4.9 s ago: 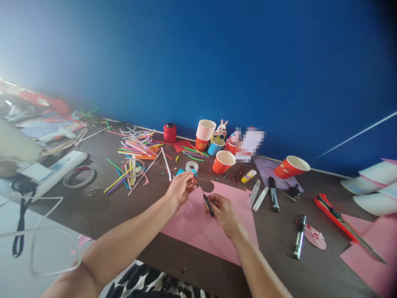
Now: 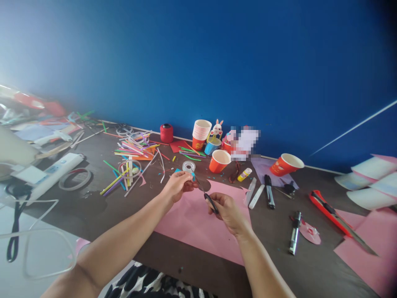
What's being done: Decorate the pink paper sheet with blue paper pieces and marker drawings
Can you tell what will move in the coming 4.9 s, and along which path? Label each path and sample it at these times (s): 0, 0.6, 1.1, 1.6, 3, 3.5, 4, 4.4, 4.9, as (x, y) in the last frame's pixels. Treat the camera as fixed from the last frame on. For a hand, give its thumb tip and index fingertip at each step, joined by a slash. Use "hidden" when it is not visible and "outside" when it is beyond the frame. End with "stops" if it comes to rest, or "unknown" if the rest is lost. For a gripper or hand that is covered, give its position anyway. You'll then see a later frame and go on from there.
small blue paper piece: (193, 175) (193, 176) (200, 182) (207, 195) (206, 189) (202, 181) stops
black-handled scissors: (208, 198) (208, 197) (216, 187) (213, 185) (217, 185) (213, 191) (207, 197) stops
left hand: (193, 177)/(192, 177) (194, 177)/(193, 177) (202, 183)/(198, 184) (205, 197)/(204, 197) (206, 186)/(204, 189) (200, 180)/(200, 181) stops
right hand: (205, 198)/(208, 204) (206, 198)/(207, 203) (213, 194)/(212, 190) (207, 191)/(212, 187) (209, 187)/(215, 184) (207, 197)/(210, 196) (203, 202)/(204, 200) (202, 203)/(204, 202) (202, 203)/(205, 204)

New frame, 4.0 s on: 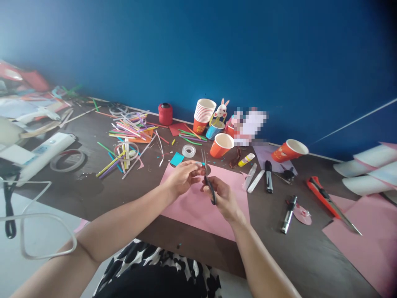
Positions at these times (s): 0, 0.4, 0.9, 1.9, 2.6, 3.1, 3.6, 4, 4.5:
right hand: (203, 186)/(204, 184) (202, 187)/(203, 185) (202, 187)/(204, 188) (202, 184)/(206, 188) (202, 184)/(207, 188) (202, 186)/(207, 189) (202, 190)/(209, 191) stops

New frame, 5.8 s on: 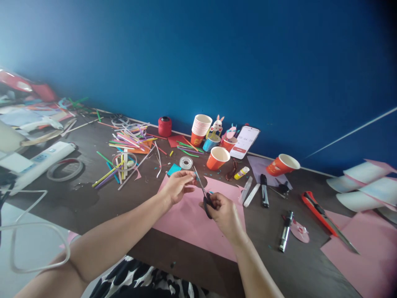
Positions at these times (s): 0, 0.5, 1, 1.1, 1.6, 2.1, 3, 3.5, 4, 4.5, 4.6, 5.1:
small blue paper piece: (195, 175) (195, 174) (195, 174) (195, 174) (194, 175) (195, 175) (196, 179) (201, 186) (218, 218) (206, 226) (202, 221) (197, 199)
black-handled scissors: (205, 195) (205, 195) (206, 195) (206, 195) (206, 195) (207, 196) (272, 246) (274, 249) (277, 253) stops
left hand: (197, 174)/(194, 176) (197, 174)/(194, 176) (197, 174)/(195, 177) (197, 174)/(194, 177) (196, 176)/(194, 177) (197, 175)/(194, 177) (198, 177)/(194, 176) (206, 186)/(202, 185) (222, 217)/(217, 217) (211, 226)/(207, 222) (206, 221)/(205, 214) (182, 210)/(189, 207)
right hand: (201, 202)/(208, 205) (202, 202)/(209, 205) (203, 201)/(210, 206) (204, 201)/(211, 206) (204, 202)/(210, 205) (203, 202)/(211, 206) (273, 254)/(282, 262) (255, 232)/(252, 230) (216, 221)/(214, 228) (208, 230)/(206, 238) (205, 225)/(204, 234) (200, 199)/(201, 209)

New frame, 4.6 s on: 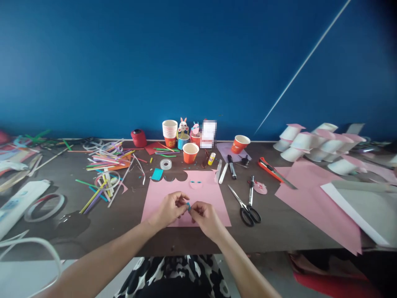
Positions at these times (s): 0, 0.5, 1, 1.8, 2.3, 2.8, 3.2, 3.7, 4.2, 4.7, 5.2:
small blue paper piece: (189, 206) (182, 191) (181, 192) (176, 191) stops
black and silver marker: (232, 166) (232, 166) (232, 166) (232, 166) (232, 166) (232, 166) (232, 166) (231, 164) (244, 165) (199, 191) (196, 185)
black marker cap: (230, 158) (230, 158) (230, 158) (230, 158) (230, 158) (230, 158) (230, 158) (230, 158) (234, 158) (184, 204) (183, 195)
left hand: (190, 204)/(189, 200) (171, 203)/(177, 199) (175, 202)/(182, 195) (172, 203)/(179, 194) (171, 204)/(176, 195) (174, 205)/(178, 196) (174, 204)/(178, 195) (175, 201)/(178, 195) (173, 196)/(175, 197) (189, 208)/(188, 209) (190, 199)/(182, 203)
right hand: (191, 208)/(192, 215) (185, 190)/(187, 198) (187, 195)/(183, 192) (186, 198)/(179, 189) (186, 198)/(180, 190) (187, 197)/(179, 189) (186, 196)/(178, 191) (223, 174)/(225, 168) (250, 170)/(249, 167) (194, 188)/(190, 189) (188, 179)/(185, 188)

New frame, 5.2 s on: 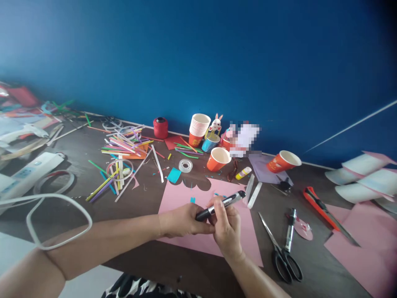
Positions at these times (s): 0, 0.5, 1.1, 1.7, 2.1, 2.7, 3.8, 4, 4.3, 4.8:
black and silver marker: (221, 205) (219, 200) (217, 195) stops
black marker cap: (203, 215) (192, 230) (194, 238) stops
left hand: (215, 229)/(202, 229) (200, 235)/(191, 237) (191, 228)/(199, 220) (190, 229)/(196, 217) stops

